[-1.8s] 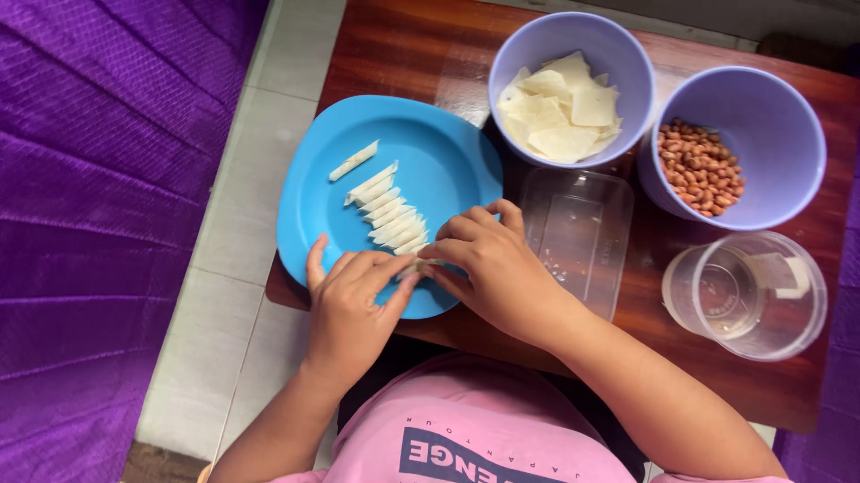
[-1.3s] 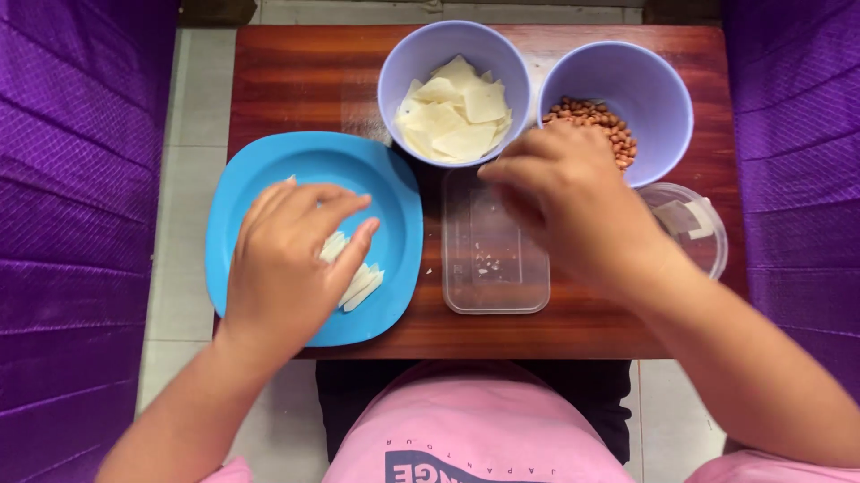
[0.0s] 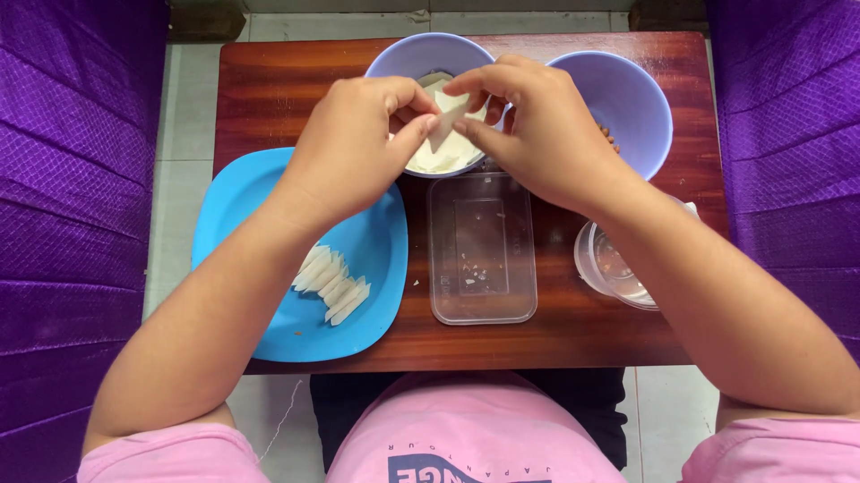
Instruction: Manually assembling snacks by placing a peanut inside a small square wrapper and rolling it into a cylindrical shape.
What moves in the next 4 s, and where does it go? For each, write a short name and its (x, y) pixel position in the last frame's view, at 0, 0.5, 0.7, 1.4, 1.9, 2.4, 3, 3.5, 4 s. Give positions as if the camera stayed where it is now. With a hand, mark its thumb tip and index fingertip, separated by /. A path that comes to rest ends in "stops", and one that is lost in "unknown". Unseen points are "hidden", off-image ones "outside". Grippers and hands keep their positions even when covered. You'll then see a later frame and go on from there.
small square pastry wrapper: (449, 115) (486, 276) (495, 285) (498, 273) (495, 263) (491, 256) (498, 259) (510, 259) (510, 259)
left hand: (431, 121)/(436, 129) (466, 261)/(472, 256) (499, 298)/(494, 281) (485, 275)/(489, 252) (491, 284)/(494, 257) (485, 283)/(487, 258) (491, 297)/(495, 259) (525, 165)/(522, 175) (535, 122)/(540, 125)
right hand: (458, 123)/(448, 97) (480, 285)/(490, 279) (502, 280)/(510, 277) (504, 280)/(506, 256) (502, 275)/(500, 264) (498, 281)/(492, 274) (506, 298)/(507, 283) (623, 160)/(616, 146) (562, 153)/(568, 152)

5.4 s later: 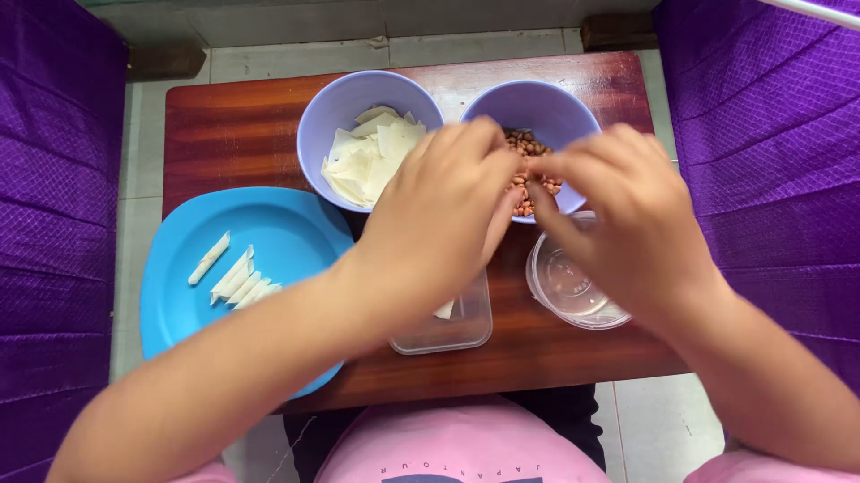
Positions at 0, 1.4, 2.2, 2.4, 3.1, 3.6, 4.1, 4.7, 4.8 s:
small square pastry wrapper: (445, 310) (443, 284) (443, 284) (443, 285) (437, 287) (438, 289) stops
left hand: (517, 195)/(504, 184) (437, 315)/(438, 284) (430, 317)/(439, 281) (433, 318)/(438, 283) (432, 314)/(429, 312) (431, 317)/(428, 314) (430, 323)/(437, 318) stops
right hand: (528, 184)/(534, 173) (449, 313)/(441, 300) (444, 317)/(440, 305) (446, 313)/(439, 305) (442, 321)/(435, 306) (449, 315)/(443, 309) (449, 311)/(443, 308) (450, 309)/(452, 299) (448, 310)/(446, 305)

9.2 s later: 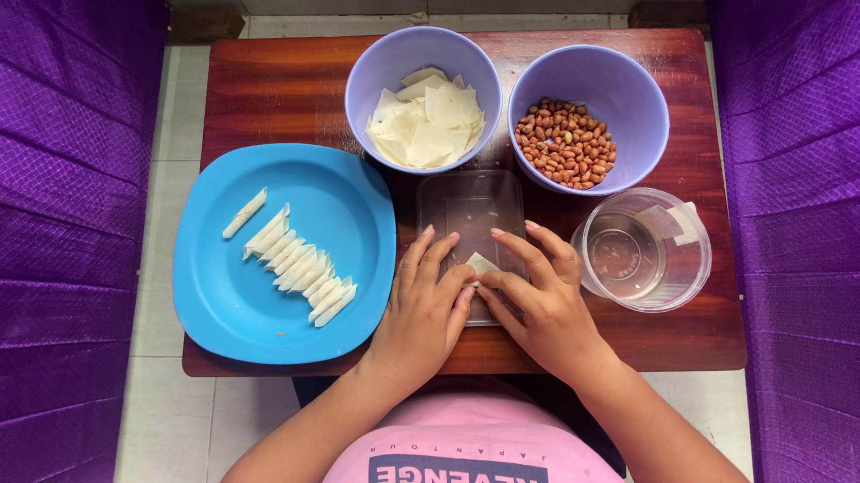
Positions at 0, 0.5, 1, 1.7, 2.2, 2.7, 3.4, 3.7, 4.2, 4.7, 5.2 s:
right hand: (483, 285)/(483, 277) (483, 287)/(483, 279) (483, 286)/(486, 282) (481, 289)/(483, 283) (481, 284)/(485, 278) (481, 282)/(482, 274) (576, 289)/(612, 281) (587, 280)/(622, 299) (522, 299)/(500, 279) (509, 285)/(485, 271) (506, 290)/(479, 271)

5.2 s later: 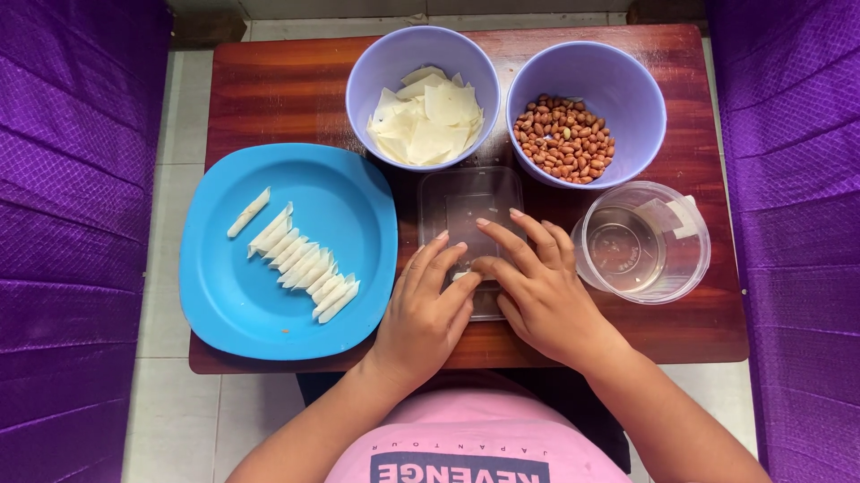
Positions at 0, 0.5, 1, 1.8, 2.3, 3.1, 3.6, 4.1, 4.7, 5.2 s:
right hand: (506, 287)/(479, 268) (500, 287)/(484, 264) (491, 288)/(483, 268) (490, 282)/(483, 270) (489, 285)/(480, 267) (491, 281)/(484, 265) (486, 282)/(486, 274) stops

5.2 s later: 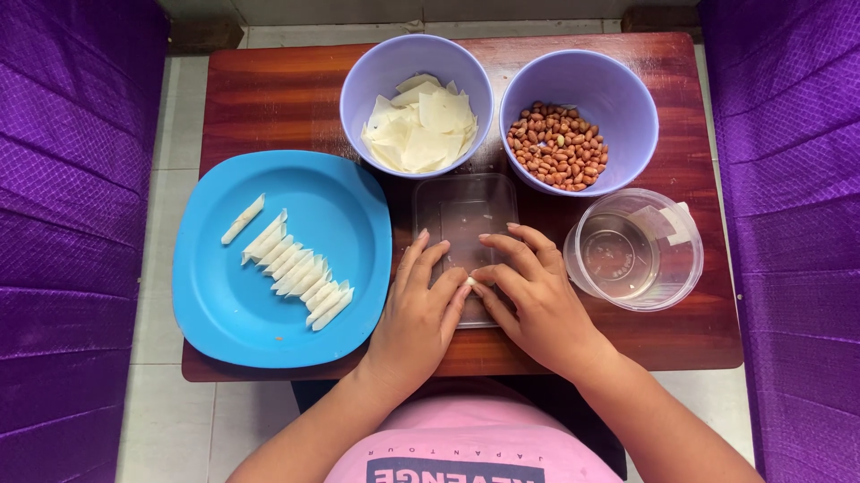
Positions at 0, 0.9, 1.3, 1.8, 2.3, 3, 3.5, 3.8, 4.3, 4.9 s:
small square pastry wrapper: (470, 283) (475, 286) (468, 287) (468, 290) (470, 298) (377, 325) (239, 265) (237, 235) (254, 230) (256, 231)
left hand: (467, 286)/(463, 274) (474, 293)/(469, 279) (471, 296)/(466, 286) (477, 302)/(471, 279) (478, 307)/(475, 289) (375, 334)/(373, 318) (236, 273)/(232, 264) (231, 246)/(231, 237) (241, 243)/(243, 232) (233, 239)/(234, 233)
right hand: (477, 284)/(478, 278) (481, 290)/(481, 284) (480, 298)/(471, 283) (485, 289)/(479, 282) (486, 296)/(479, 289) (395, 330)/(390, 318) (248, 260)/(250, 255) (254, 225)/(251, 224) (262, 221)/(262, 218) (265, 219)/(256, 216)

